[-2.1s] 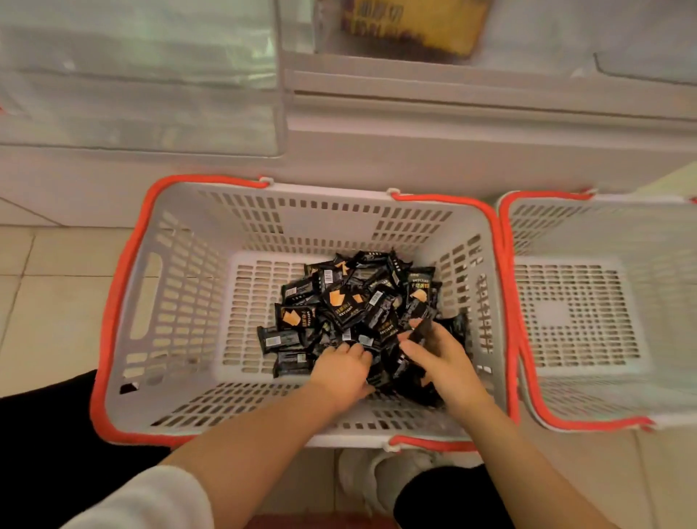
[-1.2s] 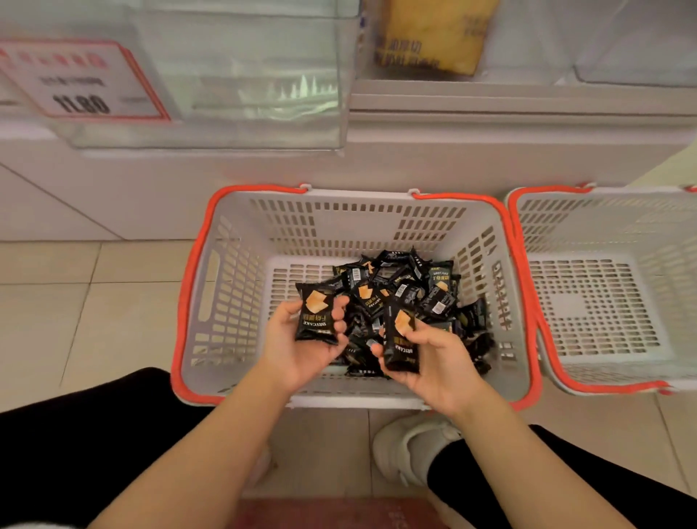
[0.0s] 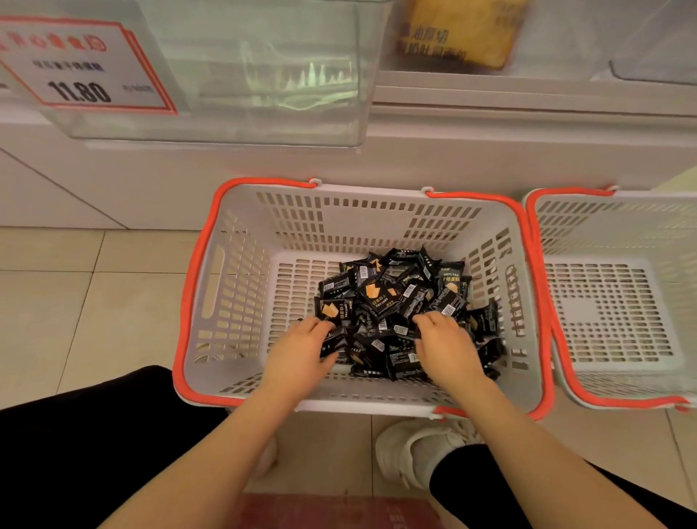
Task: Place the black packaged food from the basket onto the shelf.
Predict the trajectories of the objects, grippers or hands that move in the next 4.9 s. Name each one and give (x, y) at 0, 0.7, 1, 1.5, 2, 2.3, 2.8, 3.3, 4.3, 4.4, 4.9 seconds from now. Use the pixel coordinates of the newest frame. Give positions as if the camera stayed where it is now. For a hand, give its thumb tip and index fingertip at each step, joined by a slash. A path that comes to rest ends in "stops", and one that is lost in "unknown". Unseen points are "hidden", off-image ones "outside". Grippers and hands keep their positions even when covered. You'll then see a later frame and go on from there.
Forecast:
bunch of black snack packets: (332, 341) (361, 334) (361, 336) (304, 272) (138, 47) outside outside outside outside stops
left hand: (340, 343)/(335, 313) (351, 308)/(359, 295) (356, 315)/(373, 309) (288, 324)/(276, 253) outside unknown
right hand: (418, 333)/(413, 309) (368, 334)/(381, 323) (362, 322)/(375, 316) (272, 312)/(240, 236) outside unknown

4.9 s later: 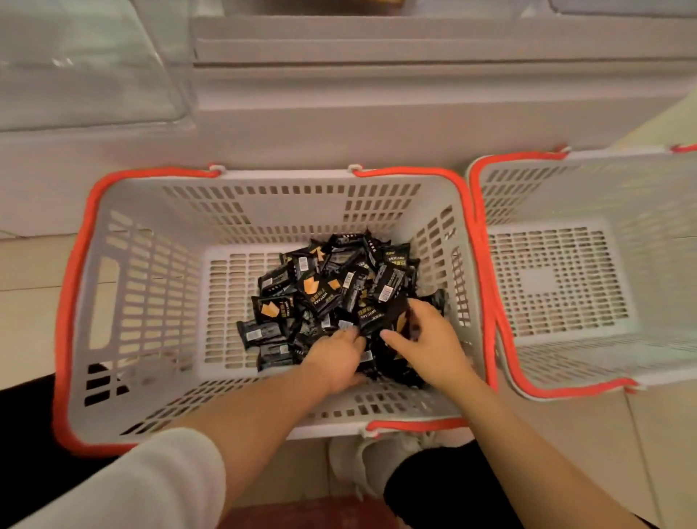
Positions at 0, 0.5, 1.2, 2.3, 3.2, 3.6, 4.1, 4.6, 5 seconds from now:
bunch of black snack packets: hidden (331, 350) (300, 337) (302, 356) (292, 353) (273, 328) (294, 308) (15, 275) hidden
left hand: (364, 372)/(359, 336) (333, 343)/(337, 338) (275, 314)/(298, 311) (309, 341)/(300, 317) (298, 350)/(278, 314) (278, 321)/(256, 298) (286, 305)/(246, 246) outside unknown
right hand: (381, 328)/(388, 312) (393, 317)/(384, 329) (326, 358)/(322, 327) (394, 348)/(391, 330) (387, 328)/(400, 309) (399, 321)/(400, 313) (327, 334)/(323, 311) unknown

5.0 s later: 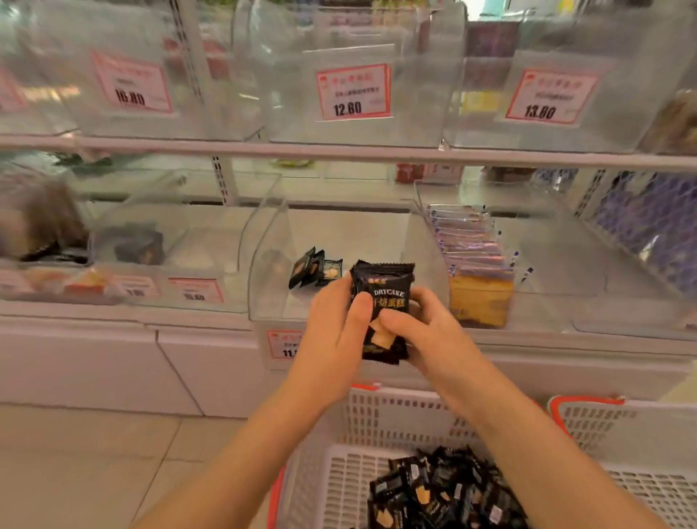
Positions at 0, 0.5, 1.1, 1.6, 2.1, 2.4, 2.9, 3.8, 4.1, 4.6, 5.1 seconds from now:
bunch of black snack packets: (315, 269) (326, 267) (321, 280) (304, 277) (310, 271) (306, 277) (311, 275) (298, 268) stops
bunch of black snack packets: (381, 310) (379, 273) (370, 277) (333, 266) stops
left hand: (365, 290)/(389, 292) (335, 256)/(326, 268) (340, 279)/(314, 250) (304, 257)/(299, 261) (318, 260)/(311, 266) (313, 252)/(311, 249) (322, 267)/(315, 252) (424, 416)/(412, 405) (423, 512)/(417, 503) outside outside/(452, 525)
right hand: (375, 317)/(379, 293) (359, 271)/(384, 264) (371, 273)/(399, 251) (317, 278)/(338, 270) (319, 272)/(346, 245) (317, 269)/(343, 253) (342, 275)/(348, 263) (454, 379)/(451, 383) (500, 518)/(504, 526) outside outside

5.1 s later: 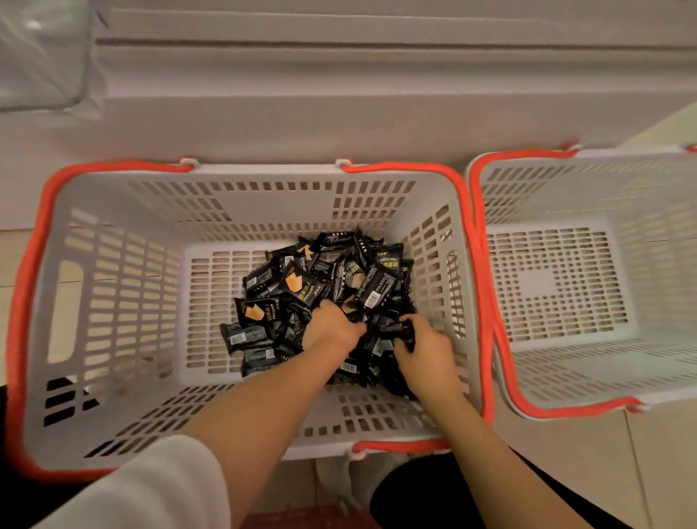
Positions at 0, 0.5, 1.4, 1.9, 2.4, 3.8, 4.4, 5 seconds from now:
bunch of black snack packets: hidden (311, 324) (297, 344) (213, 334) (230, 338) (220, 390) (254, 366) (249, 358)
left hand: (362, 323)/(330, 311) (322, 340)/(314, 312) (291, 333)/(301, 340) (225, 334)/(219, 321) (216, 343)/(227, 315) (223, 345)/(246, 349) (268, 347)/(265, 334) (259, 341)/(251, 326)
right hand: (399, 335)/(398, 317) (330, 346)/(320, 307) (318, 353)/(315, 336) (314, 351)/(308, 323) (321, 338)/(325, 326) (289, 384)/(275, 377) (311, 337)/(309, 332) (349, 334)/(333, 315)

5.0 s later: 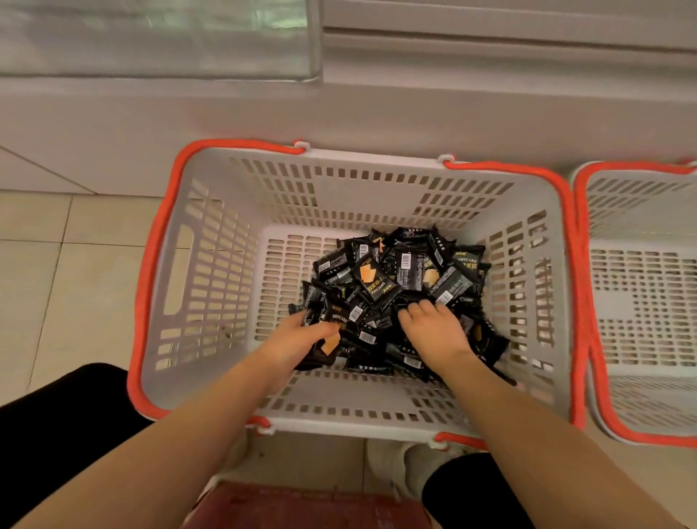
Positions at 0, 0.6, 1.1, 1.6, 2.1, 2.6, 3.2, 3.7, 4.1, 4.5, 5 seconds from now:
bunch of black snack packets: (325, 337) (348, 330) (342, 357) (352, 356) (341, 331) (351, 309) (364, 269) (185, 62) hidden outside outside
left hand: (338, 322)/(326, 307) (341, 322)/(333, 310) (343, 338)/(348, 327) (358, 356)/(359, 332) (336, 336)/(316, 300) (330, 325)/(316, 285) (290, 301)/(321, 251) unknown
right hand: (415, 329)/(400, 308) (371, 318)/(357, 309) (344, 354)/(351, 339) (370, 327)/(376, 310) (423, 338)/(422, 318) (389, 358)/(388, 331) (341, 330)/(351, 264) unknown

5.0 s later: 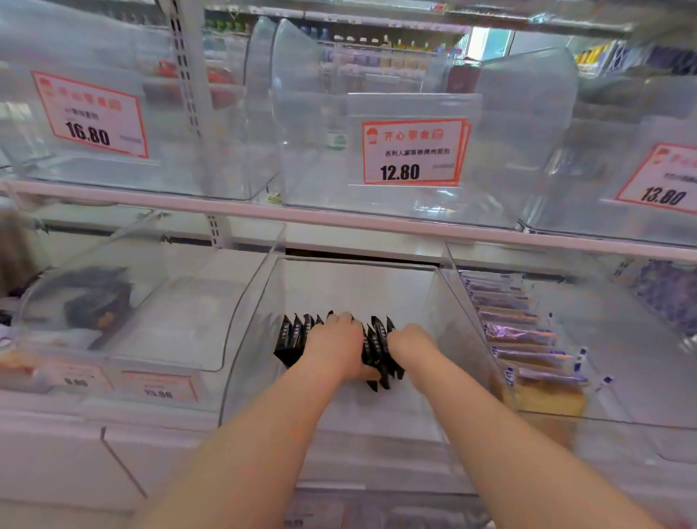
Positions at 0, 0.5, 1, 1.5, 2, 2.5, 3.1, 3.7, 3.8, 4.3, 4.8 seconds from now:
bunch of black snack packets: hidden hidden hidden hidden hidden hidden outside outside outside outside (590, 475)
left hand: (381, 369)/(354, 326) (346, 344)/(344, 324) (358, 362)/(356, 347) outside outside outside outside outside outside outside (488, 411)/(503, 419)
right hand: (390, 336)/(386, 348) (379, 352)/(394, 338) (373, 349)/(373, 335) outside outside outside outside outside outside outside (572, 458)/(572, 434)

